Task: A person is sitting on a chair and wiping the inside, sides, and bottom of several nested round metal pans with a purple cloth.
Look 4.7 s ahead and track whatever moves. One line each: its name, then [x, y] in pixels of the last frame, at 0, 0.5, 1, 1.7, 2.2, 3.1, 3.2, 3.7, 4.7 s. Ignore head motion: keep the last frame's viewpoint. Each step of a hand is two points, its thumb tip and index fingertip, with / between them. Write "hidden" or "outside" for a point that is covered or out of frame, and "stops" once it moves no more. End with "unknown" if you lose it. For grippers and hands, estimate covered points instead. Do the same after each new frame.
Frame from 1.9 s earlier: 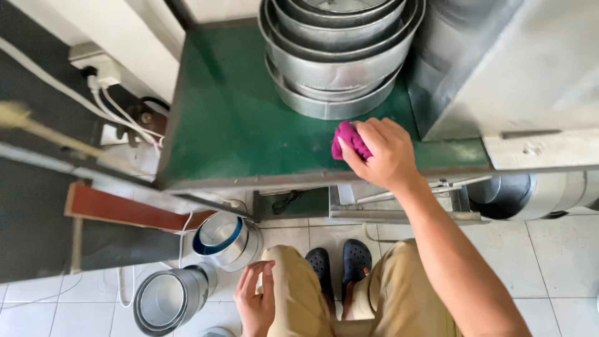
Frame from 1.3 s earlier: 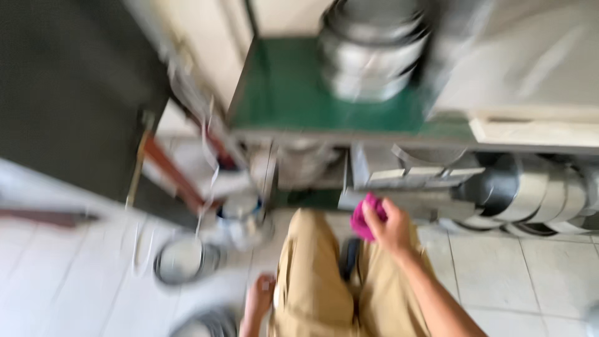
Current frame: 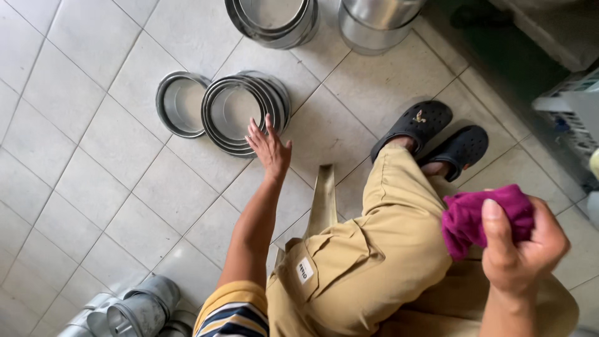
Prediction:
purple cloth: [485, 220] [497, 224] [541, 214] [584, 222] [592, 210] [489, 204] [492, 199] [486, 198] [417, 168]
large round metal pan: [240, 115] [244, 115] [354, 111] [422, 115] [432, 112] [432, 112] [432, 112] [432, 111] [439, 116]
stack of nested round metal pans: [235, 115] [241, 120] [347, 116] [416, 117] [428, 115] [428, 115] [428, 115] [432, 115] [453, 109]
left hand: [289, 143]/[267, 116] [277, 135]/[277, 134] [347, 158]/[355, 153] [389, 151]/[392, 146] [398, 125]/[407, 105] [421, 151]/[418, 140] [420, 153]/[417, 141] [413, 153]/[416, 143] [420, 152]/[426, 149]
right hand: [494, 204]/[498, 213] [510, 216]/[510, 206] [560, 203]/[551, 214] [596, 213]/[590, 222] outside [500, 229]/[494, 198] [509, 228]/[494, 193] [510, 227]/[490, 198] [436, 151]/[427, 158]

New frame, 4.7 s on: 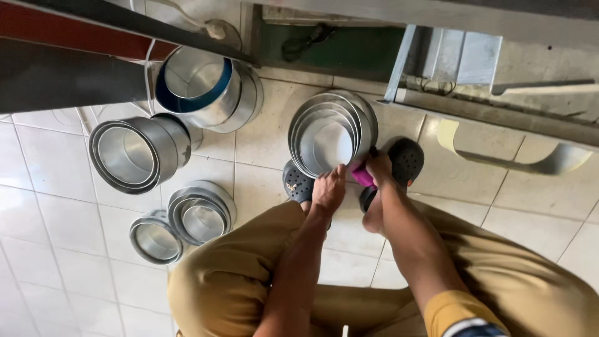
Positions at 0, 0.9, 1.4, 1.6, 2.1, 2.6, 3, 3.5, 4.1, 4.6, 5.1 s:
purple cloth: [363, 174] [382, 190] [386, 247] [434, 282] [530, 288] [358, 309] [330, 197] [328, 228] [322, 258] [355, 235] [338, 311]
large round metal pan: [339, 131] [383, 150] [366, 181] [382, 205] [417, 264] [424, 270] [437, 254] [427, 274] [405, 256] [443, 312] [405, 312]
stack of nested round metal pans: [326, 139] [309, 124] [282, 170] stops
left hand: [340, 175]/[343, 169] [333, 148]/[334, 142] [332, 136]/[319, 141] [335, 156]/[325, 164] [329, 282]/[311, 216] [284, 291]/[288, 226] [308, 268]/[303, 209] [322, 266]/[320, 212] [308, 287]/[281, 206] [336, 283]/[350, 219] [281, 315]/[301, 218]
right hand: [368, 151]/[368, 158] [397, 177]/[424, 175] [382, 225]/[419, 215] [435, 270]/[466, 241] [558, 263]/outside [376, 335]/[366, 312] [324, 211]/[317, 200] [323, 257]/[324, 239] [321, 290]/[336, 273] [344, 244]/[340, 238] [352, 332]/[350, 336]

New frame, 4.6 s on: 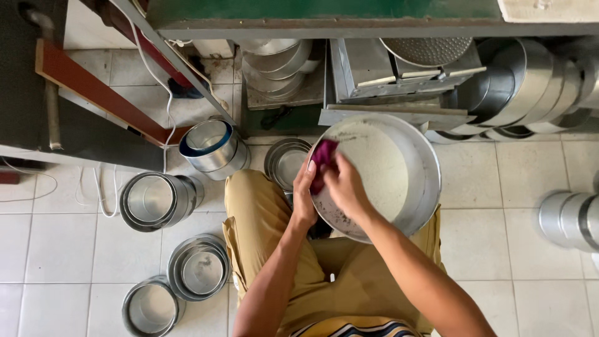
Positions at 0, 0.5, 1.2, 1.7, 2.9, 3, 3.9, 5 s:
purple cloth: [323, 161] [325, 214] [324, 212] [331, 208] [333, 209] [339, 210] [314, 171] [345, 203]
large round metal pan: [374, 176] [351, 168] [349, 166] [352, 160] [342, 158] [342, 158] [365, 162] [343, 156]
left hand: [315, 161]/[316, 141] [290, 155]/[292, 133] [286, 147]/[285, 138] [297, 165]/[284, 139] [283, 153]/[277, 133] [277, 151]/[275, 134] [306, 163]/[301, 143] [284, 164]/[280, 142]
right hand: [319, 167]/[316, 168] [338, 225]/[337, 231] [340, 231]/[330, 215] [342, 220]/[356, 224] [349, 213]/[350, 220] [348, 235]/[345, 220] [309, 186]/[305, 175] [358, 211]/[350, 210]

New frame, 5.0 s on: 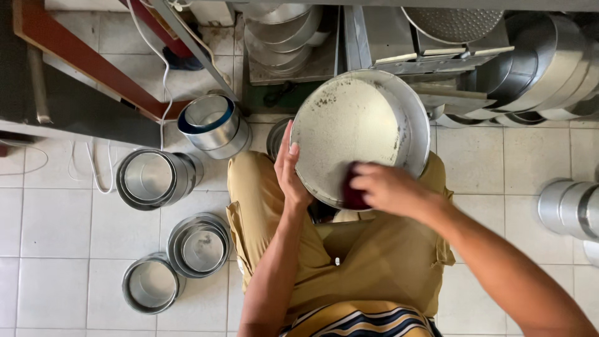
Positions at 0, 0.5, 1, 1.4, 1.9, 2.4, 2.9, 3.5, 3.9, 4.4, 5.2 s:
purple cloth: [355, 187] [318, 138] [364, 168] [341, 115] [383, 206] [363, 194] [372, 184] [378, 195] [365, 187] [416, 112] [372, 92]
large round metal pan: [359, 139] [373, 145] [355, 135] [384, 149] [363, 148] [352, 139] [354, 132] [356, 147] [356, 134] [368, 144] [364, 138]
left hand: [296, 146]/[291, 121] [306, 145]/[303, 120] [293, 143]/[285, 119] [318, 151]/[314, 127] [299, 135]/[300, 115] [302, 147]/[283, 113] [301, 143]/[282, 110] [299, 144]/[280, 113] [307, 154]/[283, 118] [318, 152]/[299, 120] [316, 150]/[295, 125]
right hand: [368, 196]/[360, 195] [314, 149]/[306, 145] [383, 169]/[384, 161] [354, 110]/[356, 99] [384, 216]/[375, 205] [351, 208]/[348, 200] [361, 196]/[359, 190] [366, 201]/[365, 198] [352, 214]/[356, 202] [398, 117]/[397, 116] [380, 105]/[380, 99]

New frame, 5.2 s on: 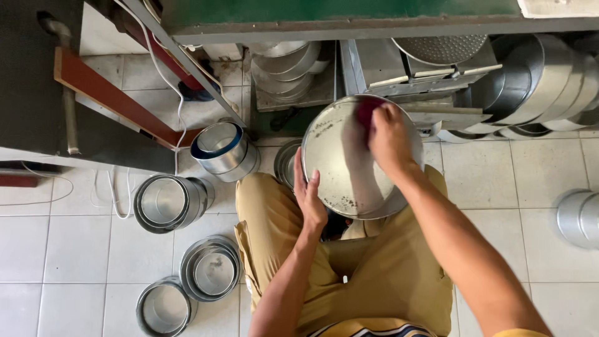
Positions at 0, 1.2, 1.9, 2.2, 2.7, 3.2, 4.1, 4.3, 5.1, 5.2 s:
purple cloth: [369, 114] [382, 119] [377, 125] [309, 180] [350, 113] [328, 199] [397, 157] [361, 114] [349, 203] [332, 192]
large round metal pan: [361, 156] [363, 155] [346, 150] [348, 155] [365, 162] [341, 156] [362, 152] [372, 167] [355, 157] [364, 158]
left hand: [315, 170]/[296, 148] [301, 162]/[295, 136] [289, 157]/[282, 134] [284, 165]/[295, 151] [297, 165]/[295, 143] [279, 160]/[280, 140] [320, 181]/[305, 150] [332, 186]/[316, 156] [315, 172]/[298, 154] [318, 172]/[304, 153]
right hand: [377, 126]/[377, 120] [386, 131]/[382, 123] [381, 141]/[380, 145] [320, 194]/[301, 191] [350, 133]/[345, 127] [336, 213]/[321, 200] [390, 178]/[386, 167] [351, 144]/[351, 127] [356, 207]/[351, 206] [327, 202]/[319, 196]

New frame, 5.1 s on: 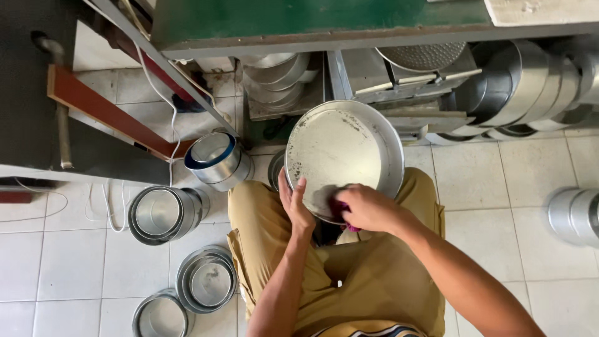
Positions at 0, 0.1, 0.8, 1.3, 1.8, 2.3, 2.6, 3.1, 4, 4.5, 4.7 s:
purple cloth: [341, 208] [322, 197] [370, 179] [389, 138] [310, 153] [362, 202] [304, 162] [336, 208] [353, 195] [375, 218] [365, 207]
large round metal pan: [343, 162] [352, 163] [342, 156] [358, 163] [358, 163] [351, 164] [355, 162] [355, 163] [350, 156] [355, 175] [355, 163]
left hand: [305, 178]/[289, 161] [308, 178]/[294, 160] [295, 167]/[286, 149] [313, 171]/[302, 151] [315, 176]/[303, 159] [299, 173]/[293, 154] [307, 177]/[298, 157] [301, 164]/[300, 152] [341, 210]/[334, 224] [316, 212]/[299, 232] [365, 215]/[342, 235]
right hand: [347, 211]/[343, 210] [318, 207]/[310, 201] [369, 205]/[373, 212] [334, 156]/[326, 150] [319, 171]/[301, 153] [376, 207]/[373, 207] [301, 172]/[296, 169] [338, 248]/[333, 216] [339, 238]/[357, 230] [378, 259]/[400, 242] [367, 244]/[393, 231]

